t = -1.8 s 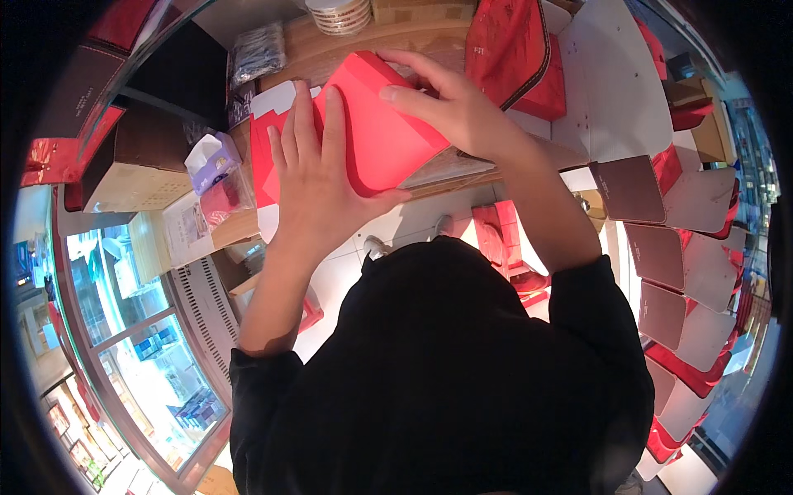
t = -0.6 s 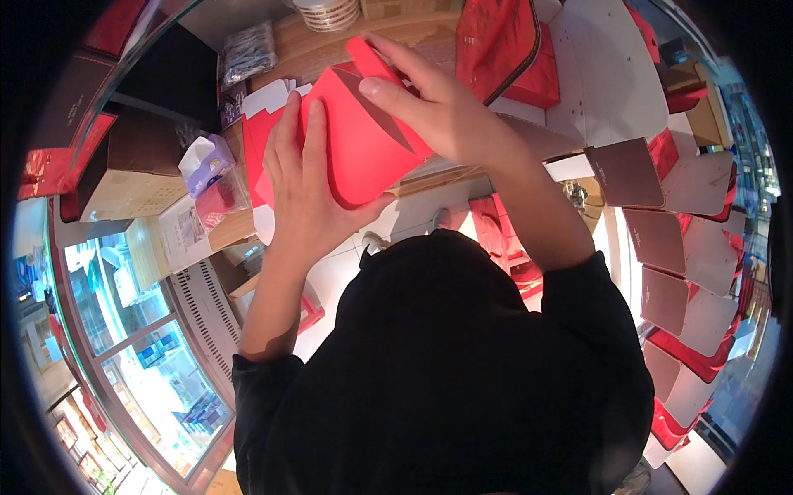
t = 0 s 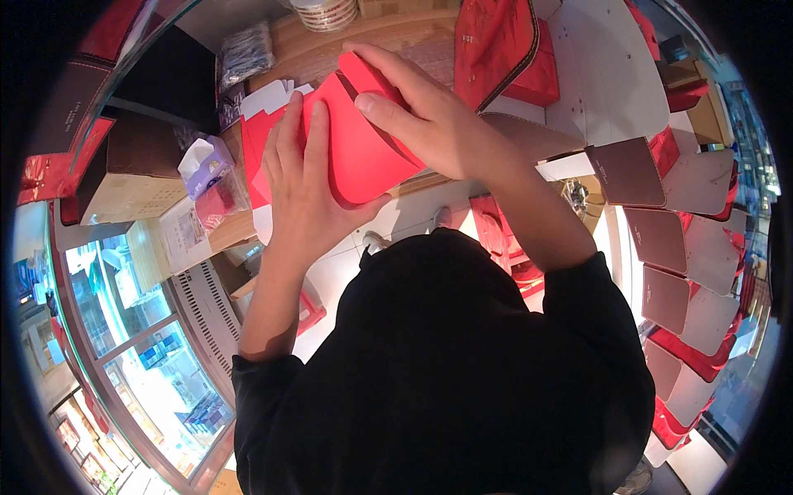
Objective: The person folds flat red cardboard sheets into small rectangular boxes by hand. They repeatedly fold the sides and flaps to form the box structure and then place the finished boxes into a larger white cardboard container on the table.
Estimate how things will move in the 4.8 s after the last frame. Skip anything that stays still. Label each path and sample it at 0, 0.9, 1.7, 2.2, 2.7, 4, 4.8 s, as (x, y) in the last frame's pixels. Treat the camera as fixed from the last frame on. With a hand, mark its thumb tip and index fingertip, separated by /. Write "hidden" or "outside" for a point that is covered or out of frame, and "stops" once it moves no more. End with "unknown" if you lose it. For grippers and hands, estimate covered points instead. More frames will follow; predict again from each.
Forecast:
red floral cardboard box: (362, 134) (371, 134) (351, 177) (363, 186) (364, 182) (668, 140) (502, 76)
left hand: (380, 193)/(324, 97) (379, 184)/(338, 92) (309, 129)/(281, 81) (307, 143)/(302, 119) (318, 157)/(319, 138) (551, 91)/(578, 45) (462, 50)/(480, 44)
right hand: (369, 101)/(361, 49) (369, 91)/(355, 56) (391, 139)/(358, 97) (398, 133)/(376, 106) (404, 154)/(377, 126) (688, 166)/(693, 139) (543, 95)/(540, 60)

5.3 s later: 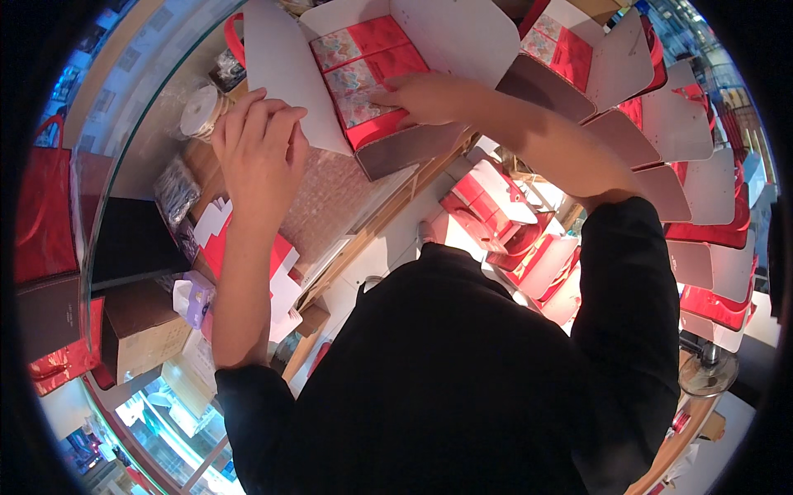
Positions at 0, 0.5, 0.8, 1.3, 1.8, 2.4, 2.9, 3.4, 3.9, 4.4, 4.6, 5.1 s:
red floral cardboard box: (390, 114) (395, 112) (379, 122) (380, 124) (363, 120) (371, 116) (364, 140) (364, 140) (374, 242) (415, 283) (398, 264) (415, 265)
red gift carrier with white lining: (378, 84) (380, 79) (379, 78) (382, 73) (381, 71) (377, 75) (417, 68) (435, 159) (518, 281) (524, 313) (495, 283) (509, 287)
left hand: (291, 128)/(299, 114) (294, 127)/(302, 114) (295, 130)/(301, 115) (305, 122)/(312, 106) (430, 118)/(412, 101) (408, 120)/(386, 133) (357, 131)/(334, 95) (251, 82)/(271, 79) (438, 205)/(416, 173) (484, 266)/(480, 252) (469, 259)/(464, 243) (475, 269)/(468, 253)
right hand: (406, 125)/(374, 98) (405, 123)/(365, 97) (392, 119)/(371, 102) (387, 115)/(374, 101) (410, 116)/(404, 103) (411, 125)/(407, 112) (450, 86)/(464, 55) (499, 189)/(503, 170) (520, 349)/(546, 342) (509, 355)/(519, 343) (493, 358)/(498, 353) (559, 364)/(561, 366)

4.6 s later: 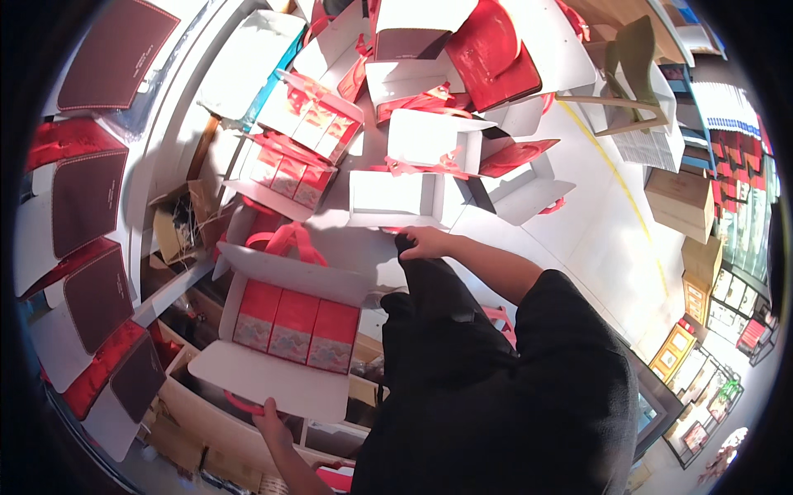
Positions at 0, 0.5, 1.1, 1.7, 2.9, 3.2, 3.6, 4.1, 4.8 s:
red floral cardboard box: (333, 337) (330, 322) (347, 338) (346, 331) (285, 177) hidden hidden hidden hidden
red gift carrier with white lining: (291, 324) (286, 318) (306, 325) (292, 312) (220, 162) (212, 218) (212, 314) (239, 439) (315, 107)
red gift carrier with white lining: (415, 27) (415, 27) (410, 27) outside outside (303, 108) outside outside (223, 488)
left hand: (270, 399)/(263, 391) (272, 406)/(266, 397) (288, 410)/(282, 404) (286, 410)/(285, 407) (250, 216)/(238, 206) (381, 325)/(354, 285) (285, 448)/(262, 429) (271, 488)/outside (323, 443)/(318, 438)
right hand: (404, 255)/(404, 226) (415, 117)/(421, 106) (428, 47)/(439, 33) (388, 2)/(400, 7) unknown

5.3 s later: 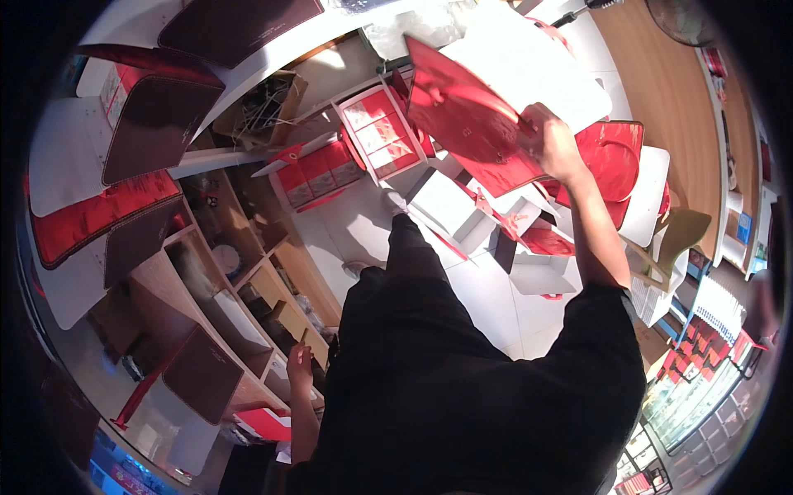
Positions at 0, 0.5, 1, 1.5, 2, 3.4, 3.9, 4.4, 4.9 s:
red floral cardboard box: hidden (462, 120) (437, 135) (436, 135) (434, 152) (379, 112) hidden hidden hidden
red gift carrier with white lining: (496, 105) (419, 120) (398, 128) (389, 130) (389, 143) (380, 109) stops
red gift carrier with white lining: (180, 398) (180, 398) (180, 398) (180, 398) (180, 398) (180, 398) (180, 398) (180, 398) (173, 379)
left hand: (307, 348)/(304, 342) (318, 338)/(317, 333) (323, 333)/(323, 328) (350, 171)/(355, 183) (353, 188)/(356, 189) (339, 265)/(344, 264) (324, 315)/(321, 310) (253, 395)/(243, 402) (214, 393)/(208, 400)
right hand: (522, 134)/(526, 120) (488, 143)/(481, 130) (434, 188)/(433, 178) (410, 176)/(408, 172) (454, 96)/(455, 89) (392, 60)/(386, 48) unknown

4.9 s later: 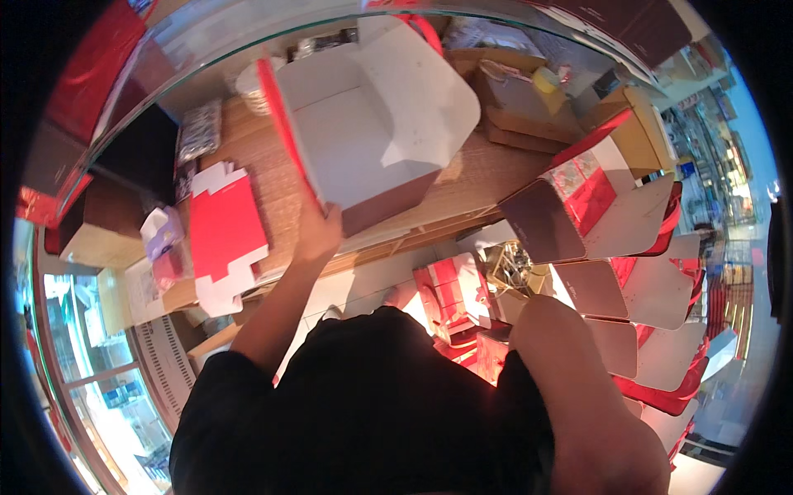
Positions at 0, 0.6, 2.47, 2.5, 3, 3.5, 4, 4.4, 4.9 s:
red gift carrier with white lining: (365, 136) (419, 130) (445, 135) stops
red cardboard box blank: (226, 229) (226, 229) (224, 223) (222, 222) (214, 237) (217, 233) (234, 230) (245, 212) (248, 226)
left hand: (334, 205)/(314, 177) (382, 201)/(348, 161) (200, 220)/(187, 212) (199, 222)/(189, 216) (203, 250)/(213, 261) (205, 243)/(214, 255) (207, 253)/(194, 211) (220, 236)/(201, 179) (232, 250)/(219, 186)

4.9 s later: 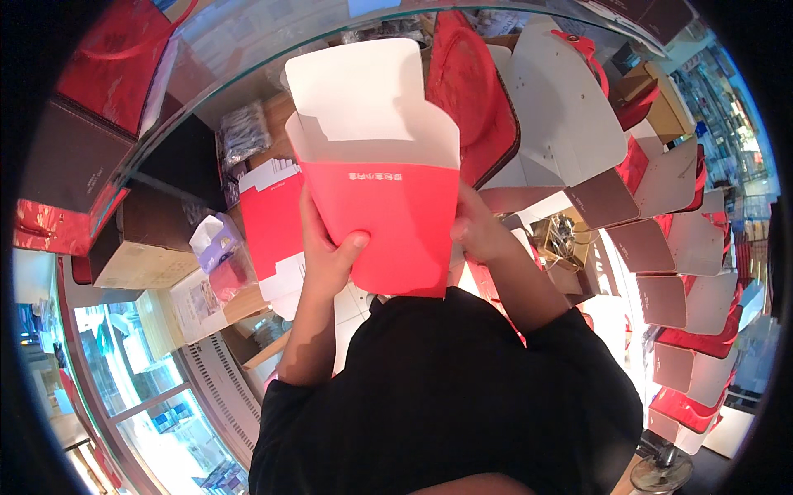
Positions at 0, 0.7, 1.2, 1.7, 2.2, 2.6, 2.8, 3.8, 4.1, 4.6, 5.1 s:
red cardboard box blank: (384, 204) (362, 203) (374, 206) (387, 229) (392, 242) (393, 242) (400, 242) (399, 211) (397, 207) (391, 227) (387, 221)
left hand: (366, 232)/(321, 172) (349, 213)/(300, 183) (373, 227)/(302, 180) (373, 238)/(287, 164) (378, 254)/(312, 181) (367, 230)/(326, 183) (365, 228)/(330, 192) (361, 218)/(334, 168) (373, 217)/(332, 161) (385, 202)/(352, 133) (361, 211)/(332, 174)
right hand: (441, 228)/(413, 151) (402, 240)/(438, 130) (413, 228)/(444, 125) (419, 240)/(432, 123) (432, 254)/(420, 159) (431, 227)/(420, 174) (435, 226)/(422, 171) (434, 215)/(432, 164) (420, 215)/(414, 149) (415, 227)/(395, 157) (435, 170)/(412, 137)

